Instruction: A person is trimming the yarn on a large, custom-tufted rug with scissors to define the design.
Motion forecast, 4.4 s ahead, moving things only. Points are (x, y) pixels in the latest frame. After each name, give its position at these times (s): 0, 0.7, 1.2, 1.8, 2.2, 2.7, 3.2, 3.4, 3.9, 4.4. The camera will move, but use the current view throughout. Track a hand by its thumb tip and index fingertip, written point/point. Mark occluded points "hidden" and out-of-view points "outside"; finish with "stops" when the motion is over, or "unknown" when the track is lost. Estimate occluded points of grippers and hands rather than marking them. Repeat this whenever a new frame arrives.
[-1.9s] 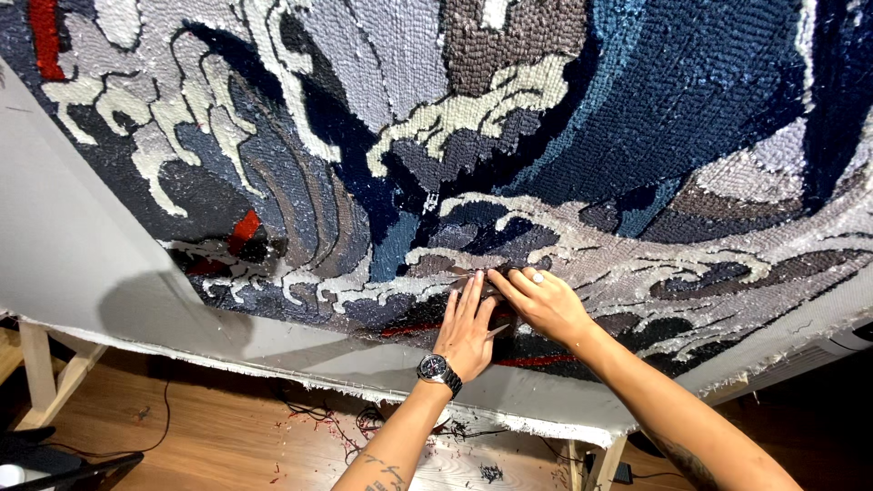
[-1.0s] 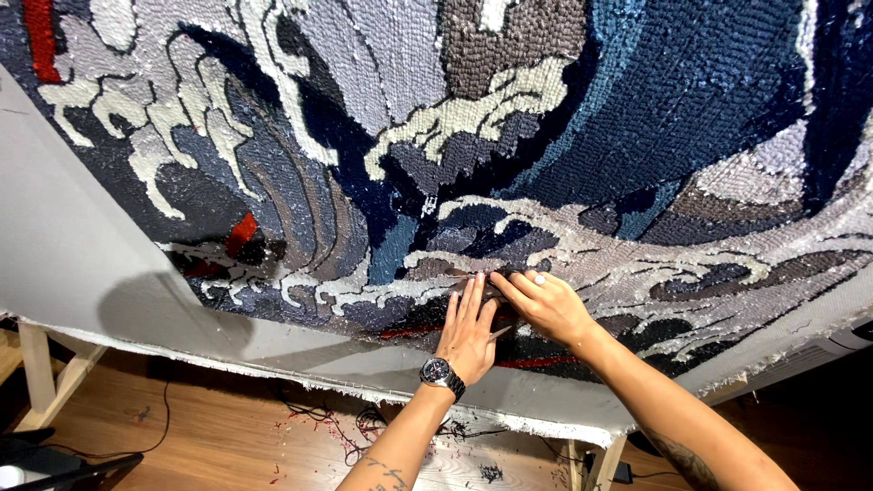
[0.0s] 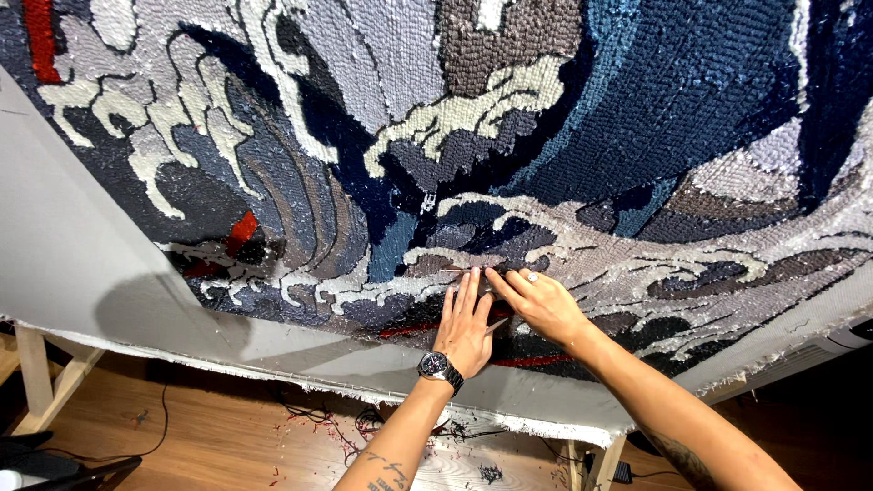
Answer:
duckbill scissors with black handles: (492, 270) (489, 267) (486, 266) (487, 265) (482, 264) (476, 268) (474, 266) stops
right hand: (509, 288)/(491, 274) (505, 286)/(488, 271) (504, 285)/(484, 270) (504, 281)/(485, 268) (499, 285)/(482, 270) (492, 286)/(476, 273) (493, 283)/(473, 271) (494, 284)/(473, 271) (490, 285)/(470, 273) (488, 291)/(469, 279)

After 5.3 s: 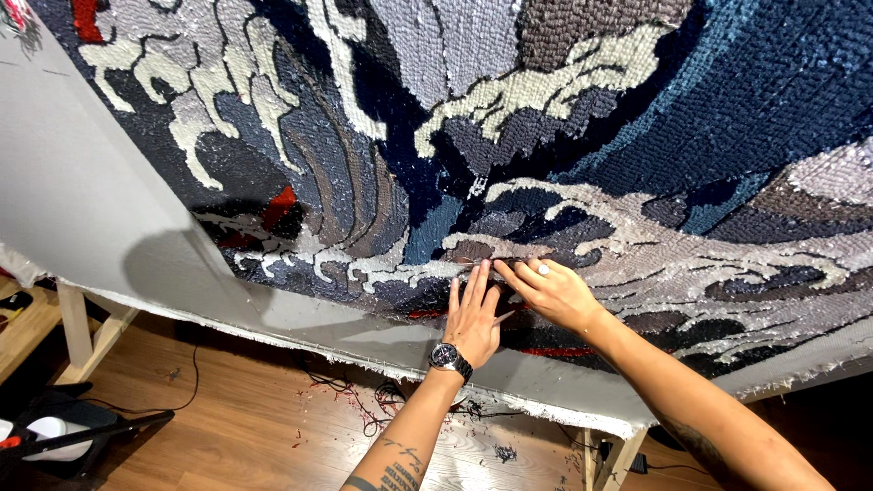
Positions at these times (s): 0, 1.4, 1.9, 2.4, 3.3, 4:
duckbill scissors with black handles: (501, 261) (492, 258) (487, 259) (476, 260) (464, 262) (462, 264)
silver pointed tweezers: (501, 318) (492, 313) (486, 312) (480, 313) (471, 314) (474, 320)
left hand: (492, 318)/(500, 287) (483, 313)/(489, 284) (478, 314)/(484, 286) (472, 315)/(477, 287) (465, 315)/(463, 289) (468, 321)/(468, 291)
right hand: (519, 279)/(501, 267) (507, 278)/(488, 265) (499, 278)/(483, 264) (490, 278)/(474, 264) (474, 281)/(459, 267) (475, 286)/(459, 271)

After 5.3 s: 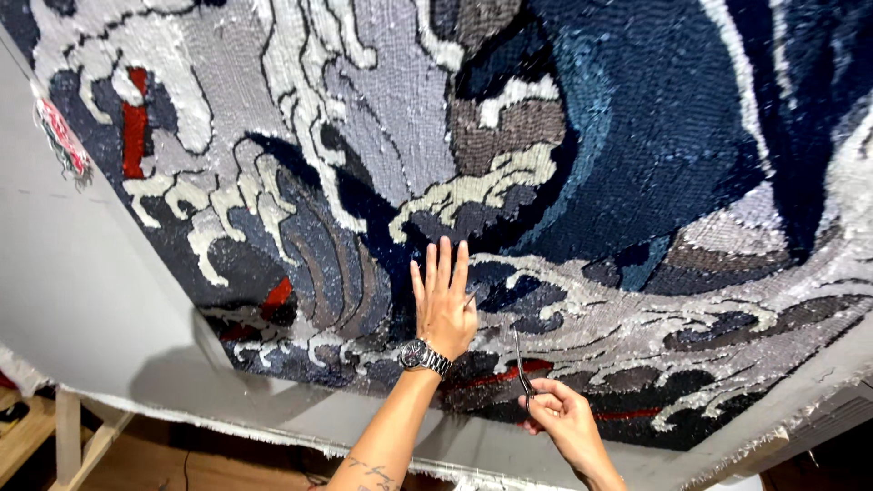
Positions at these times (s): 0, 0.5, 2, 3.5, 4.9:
duckbill scissors with black handles: (521, 368) (572, 331) outside outside outside
silver pointed tweezers: (469, 299) (515, 224) outside outside outside
left hand: (463, 298)/(463, 244) (507, 229)/(510, 158) (825, 183)/outside (859, 153)/outside outside
right hand: (526, 400)/(529, 388) (581, 362)/(576, 347) outside outside outside

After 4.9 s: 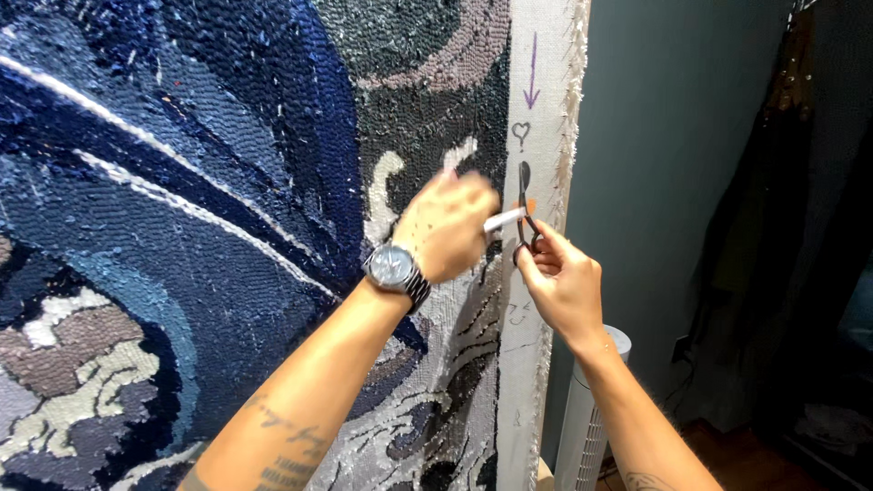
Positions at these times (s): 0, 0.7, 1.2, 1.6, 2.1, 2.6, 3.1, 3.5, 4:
duckbill scissors with black handles: (524, 205) (479, 216) (482, 211) (475, 215) (474, 220) (475, 224) (474, 230) (484, 215) (487, 205)
silver pointed tweezers: (502, 220) (470, 257) (468, 257) (465, 257) (462, 256) (461, 257) (460, 259) (459, 261) (453, 243)
left hand: (471, 215)/(490, 179) (447, 262)/(465, 227) (445, 263)/(464, 226) (444, 262)/(461, 223) (442, 261)/(461, 222) (441, 261)/(460, 222) (435, 262)/(457, 222) (437, 265)/(460, 223) (430, 242)/(454, 188)
right hand: (520, 252)/(538, 223) (473, 262)/(486, 221) (485, 258)/(485, 218) (476, 262)/(478, 220) (477, 265)/(478, 225) (478, 270)/(480, 229) (478, 274)/(477, 234) (487, 259)/(491, 220) (484, 248)/(497, 208)

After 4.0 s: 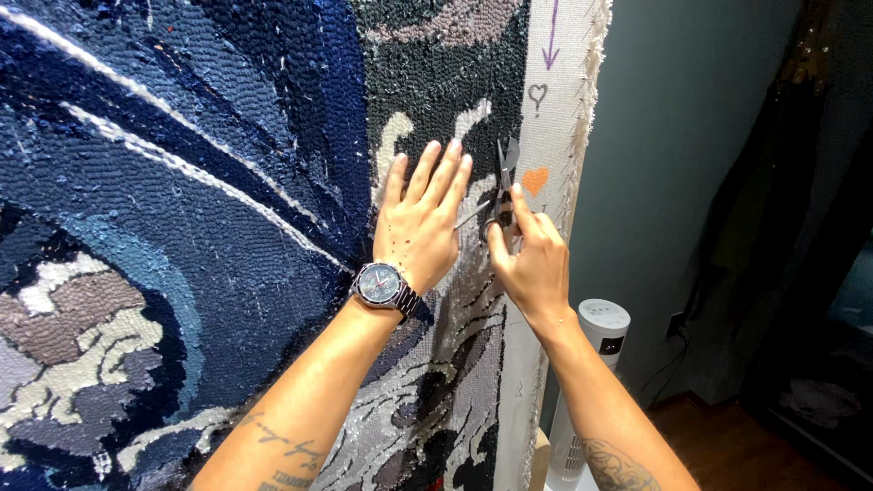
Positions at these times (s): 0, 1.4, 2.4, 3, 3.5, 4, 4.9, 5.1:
duckbill scissors with black handles: (503, 180) (491, 130) (496, 129) (504, 140) (496, 120) (495, 101) (505, 91) (495, 104)
silver pointed tweezers: (468, 220) (479, 161) stops
left hand: (444, 219)/(470, 162) (447, 172)/(470, 95) (448, 167)/(472, 89) (450, 167)/(471, 91) stops
right hand: (499, 225)/(513, 184) (487, 185)/(499, 139) (492, 181)/(500, 136) (487, 190)/(508, 148) (487, 174)/(502, 129) (493, 156)/(499, 112) (498, 147)/(507, 100) (489, 163)/(505, 113)

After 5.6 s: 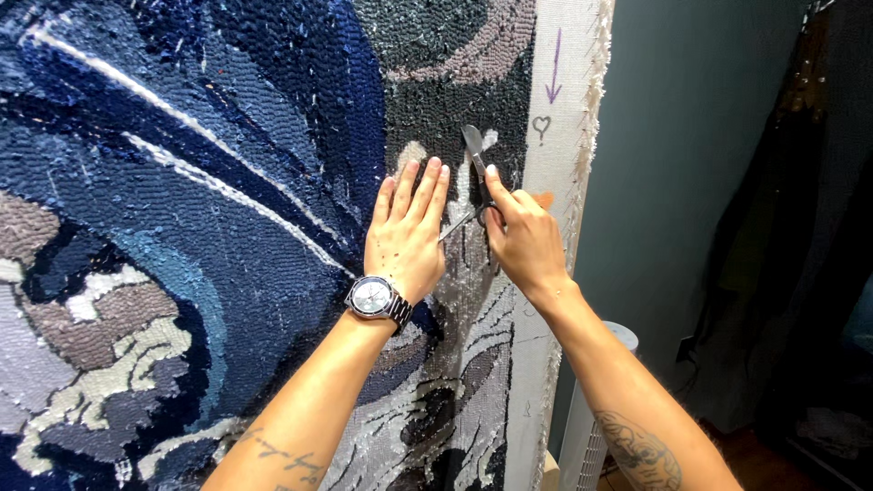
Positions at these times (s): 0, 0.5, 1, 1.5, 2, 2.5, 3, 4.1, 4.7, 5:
duckbill scissors with black handles: (479, 165) (472, 161) (470, 159) (473, 148) (464, 152) (463, 149) (462, 149) (446, 159) (449, 155) (454, 164)
silver pointed tweezers: (454, 225) (449, 232) (447, 232) (448, 232) (448, 231) (449, 230) hidden (446, 235) (428, 263) (418, 304)
right hand: (487, 215)/(485, 169) (473, 215)/(480, 164) (471, 210)/(477, 161) (471, 202)/(483, 153) (469, 204)/(470, 155) (468, 202)/(468, 152) (473, 200)/(470, 150) (447, 213)/(454, 157) (457, 207)/(457, 153) (456, 217)/(463, 163)

